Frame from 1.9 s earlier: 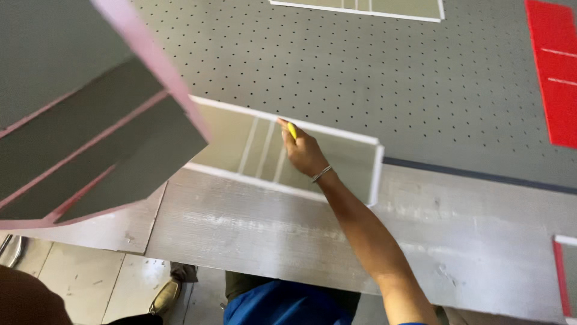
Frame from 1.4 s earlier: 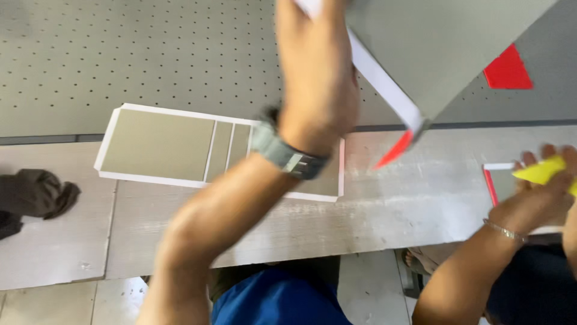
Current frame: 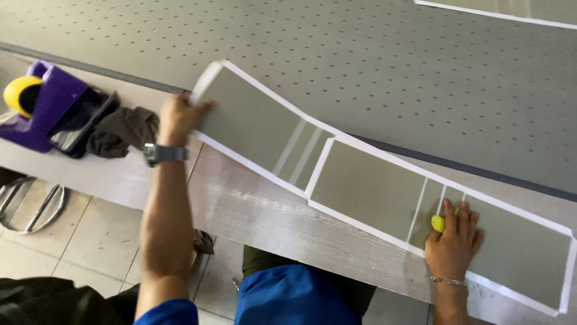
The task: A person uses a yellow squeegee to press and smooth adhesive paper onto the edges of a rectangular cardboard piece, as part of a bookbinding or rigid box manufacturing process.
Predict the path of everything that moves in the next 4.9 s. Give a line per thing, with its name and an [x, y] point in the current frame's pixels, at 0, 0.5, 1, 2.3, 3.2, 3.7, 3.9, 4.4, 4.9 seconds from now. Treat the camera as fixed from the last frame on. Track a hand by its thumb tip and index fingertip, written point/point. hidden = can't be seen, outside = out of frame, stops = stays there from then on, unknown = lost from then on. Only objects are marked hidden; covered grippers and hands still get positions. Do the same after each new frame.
yellow plastic squeegee: [439, 222] [415, 227] [488, 264] [493, 267] [532, 262] [568, 224] [528, 209] [519, 230] [546, 239]
grey cardboard cover with red paper: [437, 217] [417, 218] [383, 213] [375, 211] stops
grey cardboard cover with red paper: [296, 152] hidden hidden [189, 153] stops
right hand: [437, 230]/[448, 202] [414, 232]/[423, 203] [483, 255]/[491, 238] [498, 274]/[501, 266] [519, 259]/[522, 253] [553, 227]/[557, 225] [517, 215]/[516, 213] [515, 241]/[505, 224] [541, 242]/[545, 239]

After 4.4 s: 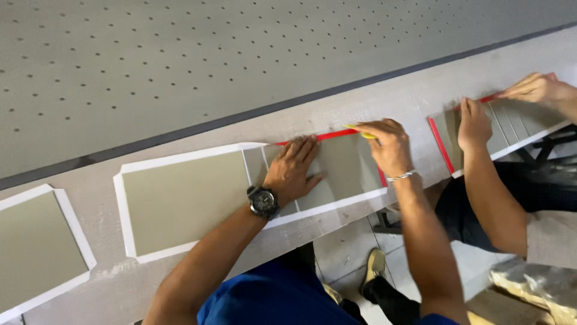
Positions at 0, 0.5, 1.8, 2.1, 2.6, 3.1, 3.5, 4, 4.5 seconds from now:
yellow plastic squeegee: [363, 132] [382, 125] [272, 149] [297, 174] [249, 158] [220, 194] [191, 174] [162, 191] [360, 115]
grey cardboard cover with red paper: [259, 190] [259, 187] [253, 190] [250, 192] [248, 196] [251, 195] [246, 202] [250, 202] [257, 195]
left hand: [324, 176]/[318, 144] [319, 176]/[312, 151] [249, 186]/[240, 163] [248, 184]/[237, 166] [221, 187]/[213, 165] [201, 201]/[183, 181] [147, 223]/[129, 203] [125, 231]/[132, 211] [162, 224]/[140, 207]
right hand: [366, 141]/[352, 134] [381, 129]/[382, 126] [284, 150]/[270, 148] [303, 168]/[294, 167] [256, 166]/[249, 158] [227, 194]/[211, 197] [198, 178]/[181, 179] [162, 203]/[169, 196] [354, 120]/[363, 117]

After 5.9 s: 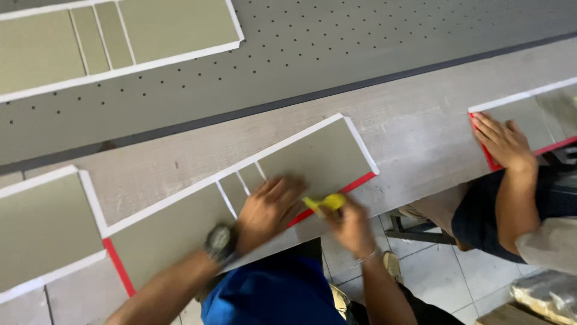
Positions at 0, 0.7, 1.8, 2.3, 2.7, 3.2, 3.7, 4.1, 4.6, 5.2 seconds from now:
yellow plastic squeegee: [325, 203] [399, 182] [392, 174] [377, 159] [379, 139] [403, 195] [355, 103] [381, 105] [384, 105] [370, 133]
grey cardboard cover with red paper: [245, 208] [251, 212] [252, 207] [251, 210] [252, 205] [250, 202] [245, 204] [263, 181] stops
left hand: [299, 209]/[298, 199] [360, 160]/[368, 134] [359, 158]/[363, 139] [352, 142]/[355, 144] [346, 118]/[347, 119] [359, 120]/[358, 123] [307, 172]/[276, 133] [334, 164]/[319, 129] [334, 163]/[316, 127] [330, 164]/[319, 141]
right hand: [329, 201]/[333, 196] [395, 183]/[402, 178] [390, 171]/[397, 174] [369, 165]/[370, 156] [368, 142]/[365, 138] [399, 196]/[398, 190] [348, 108]/[352, 103] [376, 110]/[377, 105] [379, 112]/[380, 106] [369, 140]/[364, 132]

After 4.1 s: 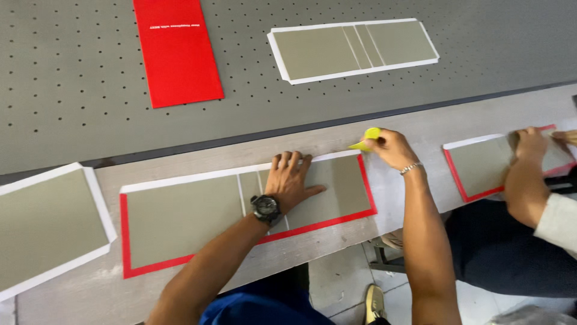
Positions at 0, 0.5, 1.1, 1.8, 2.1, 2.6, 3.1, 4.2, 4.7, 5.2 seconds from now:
yellow plastic squeegee: [366, 140] [369, 140] [356, 165] [336, 166] [348, 175] [324, 179] [364, 165] [310, 159] [313, 178] [338, 159]
grey cardboard cover with red paper: [255, 204] [254, 204] [252, 206] [250, 206] [250, 205] [248, 210] [282, 198] [290, 197] [287, 199] [285, 201]
left hand: [324, 191]/[310, 158] [324, 190]/[308, 156] [320, 191]/[310, 169] [308, 203]/[302, 178] [308, 202]/[300, 181] [275, 198]/[268, 167] [302, 187]/[290, 160] [303, 185]/[293, 163] [302, 186]/[292, 165] [284, 199]/[281, 175]
right hand: [362, 144]/[363, 140] [364, 146]/[365, 141] [356, 171]/[351, 164] [342, 172]/[328, 168] [346, 177]/[340, 171] [328, 183]/[319, 174] [364, 170]/[359, 159] [318, 162]/[308, 154] [315, 182]/[305, 179] [341, 166]/[339, 162]

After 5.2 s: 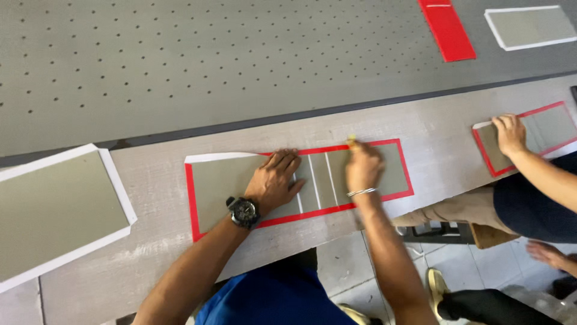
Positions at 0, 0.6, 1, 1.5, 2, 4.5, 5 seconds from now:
yellow plastic squeegee: [352, 143] [278, 153] [276, 161] [256, 177] [218, 207] [107, 217] [306, 172]
grey cardboard cover with red paper: [304, 184] [286, 193] [278, 198] [255, 213] [247, 222] [373, 27] [373, 27]
grey cardboard cover with red paper: [56, 213] [56, 213] [56, 213] [56, 213] [56, 213] outside [186, 211]
left hand: [302, 182]/[300, 159] [261, 187]/[249, 161] [250, 190]/[242, 169] [213, 199]/[197, 172] [191, 200]/[191, 183] unknown
right hand: [355, 150]/[353, 146] [285, 156]/[277, 153] [284, 165]/[270, 162] [266, 177]/[247, 176] [223, 201]/[216, 201] [103, 226]/[97, 208] [303, 173]/[291, 166]

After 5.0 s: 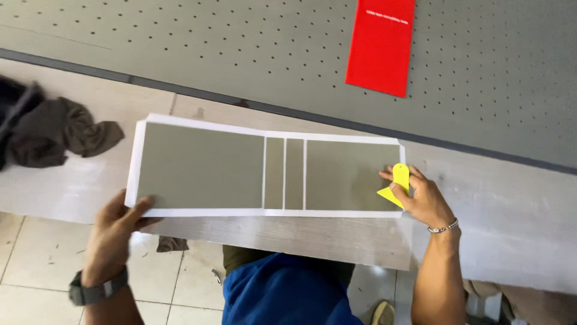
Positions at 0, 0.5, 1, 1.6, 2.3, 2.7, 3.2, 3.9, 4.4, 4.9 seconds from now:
yellow plastic squeegee: [397, 186] [432, 234] [427, 226] [385, 178] [420, 174] [412, 208] [430, 163] [402, 178] [371, 155] [406, 150]
grey cardboard cover with red paper: [278, 172] [292, 170] [285, 169] [286, 165] [285, 164] [288, 165] [288, 174] [295, 172] [294, 169] [299, 173]
left hand: [150, 198]/[153, 193] [348, 147]/[359, 136] [388, 173]/[413, 166] [401, 153]/[405, 159] [394, 151]/[396, 154] [380, 138]/[381, 121] [371, 185]/[361, 140] [376, 180]/[372, 162] [360, 181]/[363, 162] [320, 176]/[320, 143]
right hand: [394, 185]/[382, 174] [426, 230]/[434, 227] [426, 221]/[434, 223] [387, 184]/[389, 176] [413, 172]/[408, 167] [410, 207]/[409, 203] [426, 168]/[428, 161] [407, 194]/[396, 176] [373, 169]/[374, 160] [402, 152]/[402, 148]

